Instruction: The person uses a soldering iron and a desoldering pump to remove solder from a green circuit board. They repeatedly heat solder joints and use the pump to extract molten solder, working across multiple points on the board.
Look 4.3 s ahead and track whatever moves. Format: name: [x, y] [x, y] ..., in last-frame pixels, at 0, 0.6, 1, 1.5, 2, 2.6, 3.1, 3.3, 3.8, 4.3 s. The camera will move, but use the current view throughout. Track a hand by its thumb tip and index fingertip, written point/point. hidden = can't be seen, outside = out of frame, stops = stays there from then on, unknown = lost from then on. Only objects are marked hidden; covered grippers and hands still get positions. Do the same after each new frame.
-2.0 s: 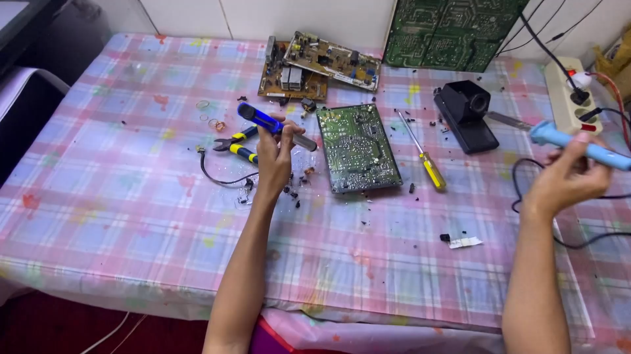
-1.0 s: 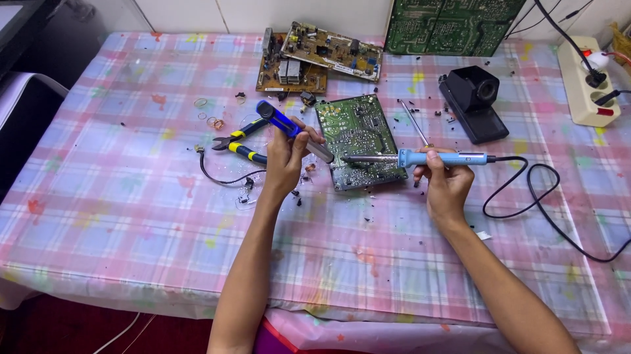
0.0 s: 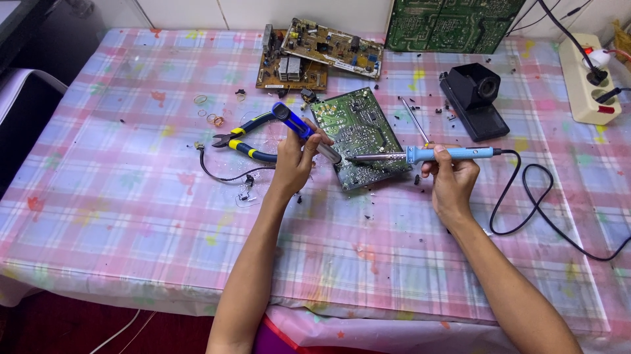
light blue soldering iron: [423, 154] [423, 153] [422, 152] [423, 151] [423, 151] [423, 151] [424, 152] [424, 152] [421, 162] [411, 174]
right hand: [436, 144]/[430, 148] [435, 142]/[429, 149] [434, 140]/[429, 150] [434, 138]/[429, 152] [438, 142]/[436, 152] [435, 141]/[430, 149] [438, 142]/[432, 148] [437, 141]/[431, 148] [432, 152]/[428, 158] [412, 172]/[411, 173]

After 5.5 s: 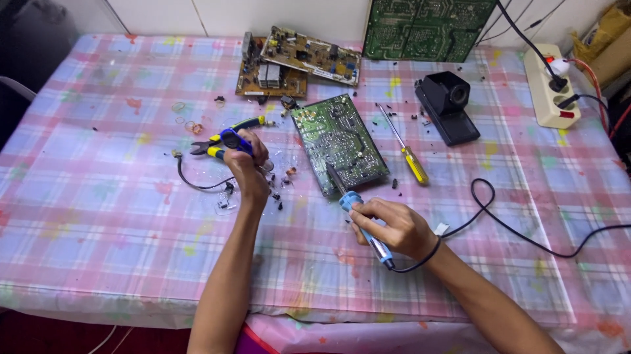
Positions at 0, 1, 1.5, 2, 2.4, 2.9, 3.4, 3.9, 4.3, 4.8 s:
light blue soldering iron: [357, 210] [361, 207] [366, 202] [391, 174] [397, 166] stops
blue and grey desoldering pump: [246, 149] [248, 154] [247, 151] [264, 145] [279, 144] [271, 145] [274, 144] [255, 145] [255, 155] [256, 156]
left hand: [232, 156]/[258, 155] [249, 149]/[234, 150] [261, 144]/[253, 133] [270, 134]/[262, 132] [294, 138]/[283, 136] [282, 137]/[271, 135] [284, 136]/[275, 134] [265, 135]/[264, 135] [261, 147]/[254, 141] [251, 151]/[257, 142]
right hand: [352, 220]/[351, 217] [356, 217]/[356, 214] [364, 209]/[362, 207] [400, 167]/[395, 171] [407, 156]/[402, 161] stops

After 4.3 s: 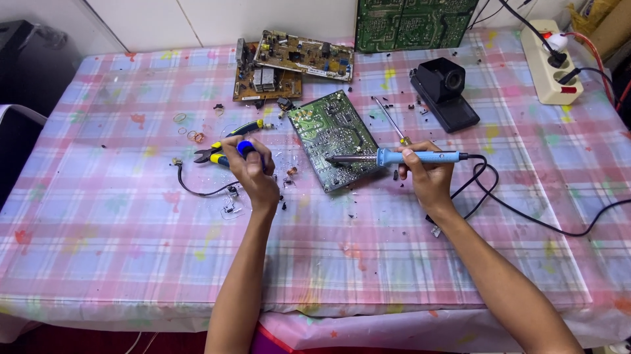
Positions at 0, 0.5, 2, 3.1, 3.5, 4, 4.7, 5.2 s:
light blue soldering iron: [394, 157] [394, 155] [394, 155] [393, 156] [395, 155] [386, 170] [362, 201] [366, 198]
blue and grey desoldering pump: [252, 157] [253, 158] [254, 164] [275, 145] [274, 144] [271, 143] [244, 147] [247, 150]
left hand: [257, 149]/[251, 144] [246, 154]/[254, 145] [232, 150]/[240, 149] [281, 135]/[272, 132] [283, 135]/[273, 132] [280, 136]/[270, 131] [251, 136]/[240, 135] [261, 142]/[257, 144]
right hand: [404, 147]/[399, 151] [403, 146]/[399, 150] [404, 145]/[401, 151] [403, 146]/[400, 153] [404, 145]/[401, 152] [389, 164]/[390, 165] [361, 207]/[361, 206] [362, 206]/[365, 203]

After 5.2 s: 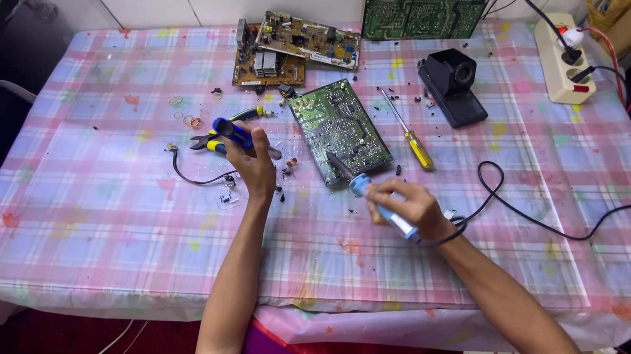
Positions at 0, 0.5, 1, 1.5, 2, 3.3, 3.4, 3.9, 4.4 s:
light blue soldering iron: [370, 194] [409, 158] [416, 152] [409, 152] [402, 152] [406, 148] stops
blue and grey desoldering pump: [247, 139] [247, 155] [247, 147] [273, 131] [278, 130] [278, 129] [279, 131] [296, 136] [286, 132]
left hand: [262, 131]/[258, 133] [234, 143]/[248, 145] [238, 139]/[219, 141] [286, 129]/[271, 117] [287, 127]/[274, 116] [288, 127]/[277, 117] [289, 128]/[277, 116] [305, 136]/[295, 125] [294, 131]/[284, 122]
right hand: [366, 201]/[369, 199] [412, 153]/[410, 153] [425, 146]/[419, 146] [422, 144]/[414, 145] [413, 139]/[409, 146] [416, 136]/[414, 143] stops

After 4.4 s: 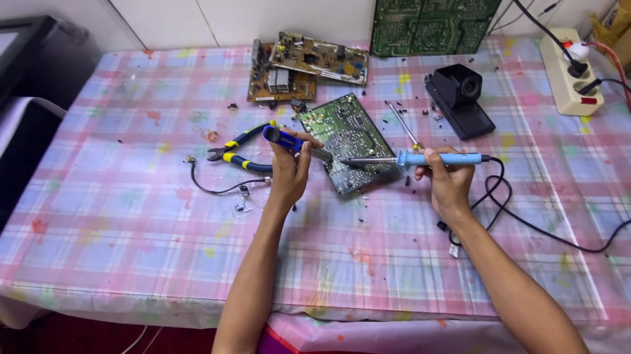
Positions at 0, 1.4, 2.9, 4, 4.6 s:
light blue soldering iron: [414, 159] [410, 164] [379, 201] [414, 162] [414, 162]
blue and grey desoldering pump: [298, 145] [287, 144] stops
left hand: [305, 143]/[296, 135] [291, 137]/[280, 131] [296, 139]/[283, 131] [291, 136]/[278, 130] [291, 136]/[278, 131]
right hand: [426, 148]/[423, 156] [422, 154]/[418, 159] [381, 198]/[380, 198] [424, 152]/[424, 159] [425, 151]/[424, 160]

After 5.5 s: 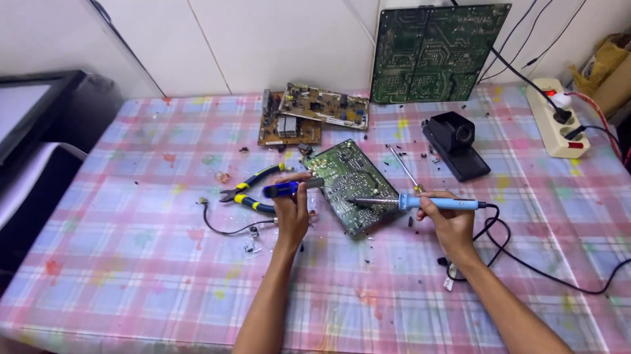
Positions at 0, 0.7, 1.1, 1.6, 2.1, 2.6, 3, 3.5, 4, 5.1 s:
light blue soldering iron: [415, 202] [419, 202] [421, 202] [421, 204] [421, 205] [417, 205] [421, 209] [420, 197] [387, 160] [434, 191]
blue and grey desoldering pump: [294, 187] [300, 191] [304, 197] [306, 200] [307, 193] [311, 197] [310, 194] [306, 194] [304, 192] [303, 220]
small green circuit board: [352, 187] [350, 184] [340, 179] [340, 179] [338, 179] stops
left hand: [303, 182]/[295, 178] [316, 188]/[307, 186] [319, 191]/[310, 190] [328, 195]/[315, 190] [321, 190]/[309, 185] [324, 195]/[318, 190] [323, 194]/[315, 188] [321, 191]/[312, 186] [315, 187]/[305, 181] [314, 223]/[296, 219]
right hand: [419, 197]/[421, 194] [426, 195]/[427, 194] [424, 195]/[425, 196] [423, 198]/[425, 200] [421, 196]/[423, 199] [420, 201]/[421, 200] [421, 204]/[425, 204] [414, 187]/[422, 193] [381, 165]/[382, 161] [432, 184]/[434, 184]

